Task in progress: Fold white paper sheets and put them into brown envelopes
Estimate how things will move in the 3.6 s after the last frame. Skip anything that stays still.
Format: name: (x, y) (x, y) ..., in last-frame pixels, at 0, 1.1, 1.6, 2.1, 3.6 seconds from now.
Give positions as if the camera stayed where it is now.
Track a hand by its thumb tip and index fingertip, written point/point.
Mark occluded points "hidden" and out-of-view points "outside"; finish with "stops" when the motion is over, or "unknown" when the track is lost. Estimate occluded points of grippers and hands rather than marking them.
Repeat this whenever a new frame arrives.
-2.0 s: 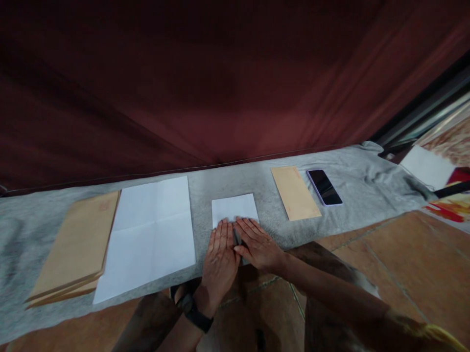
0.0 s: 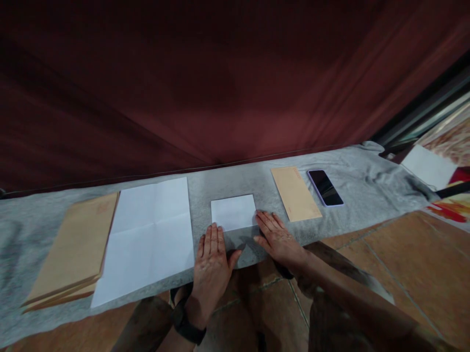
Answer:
folded white paper: (234, 212) (238, 218) (241, 198) (239, 207) (239, 208)
left hand: (238, 251)/(222, 227) (232, 247)/(220, 228) (226, 235)/(214, 216) (247, 249)/(237, 226) (238, 247)/(231, 228)
right hand: (256, 238)/(253, 218) (252, 207)/(251, 206) (255, 209)/(259, 206) unknown

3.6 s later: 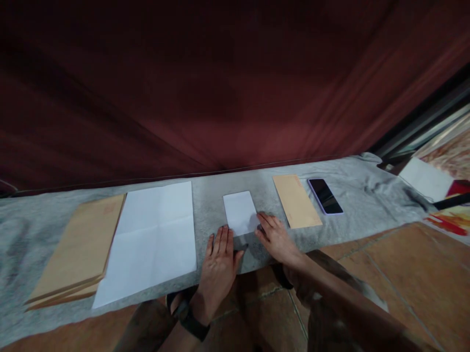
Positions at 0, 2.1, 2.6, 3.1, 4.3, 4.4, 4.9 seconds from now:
brown envelope: (81, 244) hidden hidden hidden (191, 246) (195, 250) (201, 252)
right hand: (256, 232)/(255, 216) (251, 216)/(250, 218) (254, 212)/(252, 213) (246, 215)/(242, 212) (219, 241)/(217, 243) (223, 242)/(221, 244) (226, 240)/(223, 242)

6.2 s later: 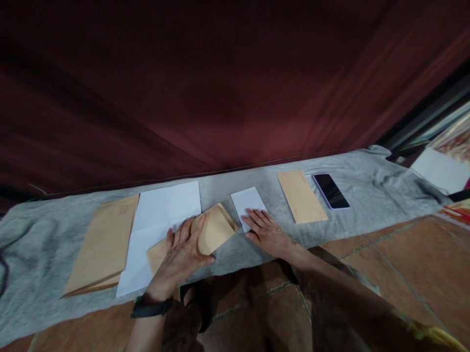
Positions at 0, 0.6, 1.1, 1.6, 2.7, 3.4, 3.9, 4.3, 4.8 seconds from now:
folded white paper: (250, 208) (250, 208) (250, 208) (251, 208) (251, 207) (249, 206) (251, 209) (251, 210) (259, 207)
left hand: (208, 255)/(203, 217) (213, 258)/(211, 221) (213, 256)/(210, 218) (212, 257)/(209, 219) (211, 263)/(211, 222) (215, 251)/(213, 216) (219, 243)/(221, 214) (222, 246)/(226, 217) (220, 248)/(222, 215)
right hand: (248, 235)/(243, 218) (247, 242)/(242, 223) (259, 238)/(256, 218) (254, 241)/(250, 219) (235, 214)/(231, 202) (249, 232)/(240, 223) (257, 210)/(258, 196) (255, 210)/(259, 201) (267, 208)/(267, 202)

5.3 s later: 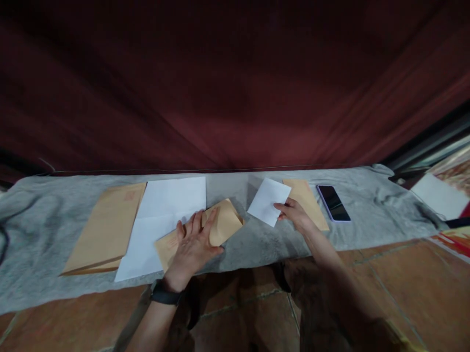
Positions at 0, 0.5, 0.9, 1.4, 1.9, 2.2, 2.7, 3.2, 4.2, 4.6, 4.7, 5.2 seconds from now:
folded white paper: (269, 201) (260, 201) (258, 200) (257, 204) (256, 204) (255, 205) (253, 209) (249, 212) (246, 215) (245, 217) (245, 218) hidden
brown envelope: (200, 234) (204, 236) (206, 237) (204, 237) (205, 237) (205, 237) (206, 235) (207, 235) stops
left hand: (217, 245)/(214, 212) (220, 248)/(217, 212) (222, 250)/(219, 214) (222, 249)/(219, 213) (222, 250)/(220, 214) (223, 249)/(220, 212) (223, 249)/(221, 212) (224, 249)/(222, 212) stops
right hand: (274, 206)/(273, 204) (265, 207)/(264, 205) (261, 207)/(262, 206) (259, 212)/(261, 211) (258, 211)/(260, 209) (257, 213)/(259, 211) (255, 219)/(256, 216) (269, 209)/(268, 208) (257, 221)/(254, 220) (254, 223)/(248, 221) (254, 223)/(247, 222) (253, 223)/(244, 222)

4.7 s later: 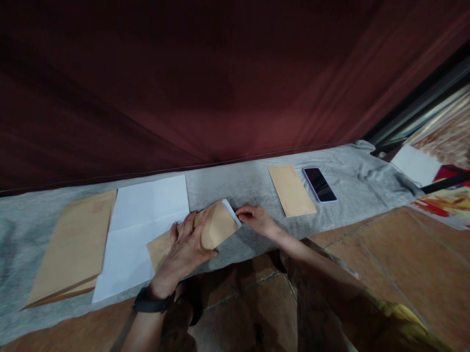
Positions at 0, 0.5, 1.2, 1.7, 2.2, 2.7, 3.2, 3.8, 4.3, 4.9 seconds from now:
brown envelope: (193, 237) (195, 236) (196, 234) (204, 238) (217, 196) (229, 198) (225, 205) stops
left hand: (212, 249)/(207, 211) (213, 249)/(209, 211) (213, 250)/(211, 214) (214, 254)/(222, 220) (216, 239)/(216, 210) (227, 237)/(232, 216) (232, 245)/(243, 230) (231, 248)/(237, 234) (225, 246)/(231, 239) (225, 244)/(227, 234)
right hand: (241, 217)/(234, 217) (240, 217)/(231, 217) (238, 218)/(230, 220) (236, 209)/(235, 211) (249, 204)/(252, 201) (246, 224)/(244, 218) (255, 223)/(252, 222) (248, 242)/(234, 230) (245, 239)/(232, 234) (240, 241)/(230, 233)

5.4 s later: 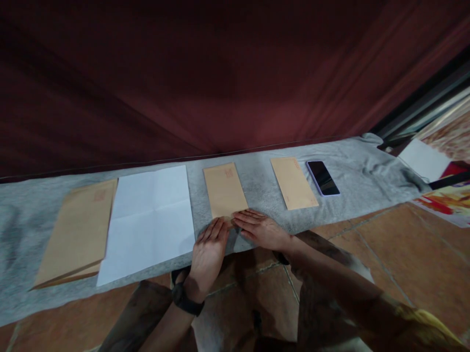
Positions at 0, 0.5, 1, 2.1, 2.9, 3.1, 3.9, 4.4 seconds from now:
left hand: (224, 236)/(229, 224) (221, 235)/(225, 227) (222, 228)/(221, 224) (233, 238)/(240, 223) (249, 249)/(244, 227) (245, 249)/(244, 227) (241, 249)/(234, 224) (242, 249)/(232, 226)
right hand: (241, 234)/(230, 224) (247, 224)/(244, 224) (247, 220)/(246, 219) (248, 218)/(248, 216) (243, 229)/(234, 220) (238, 244)/(228, 226) (236, 251)/(231, 225) (239, 248)/(236, 224)

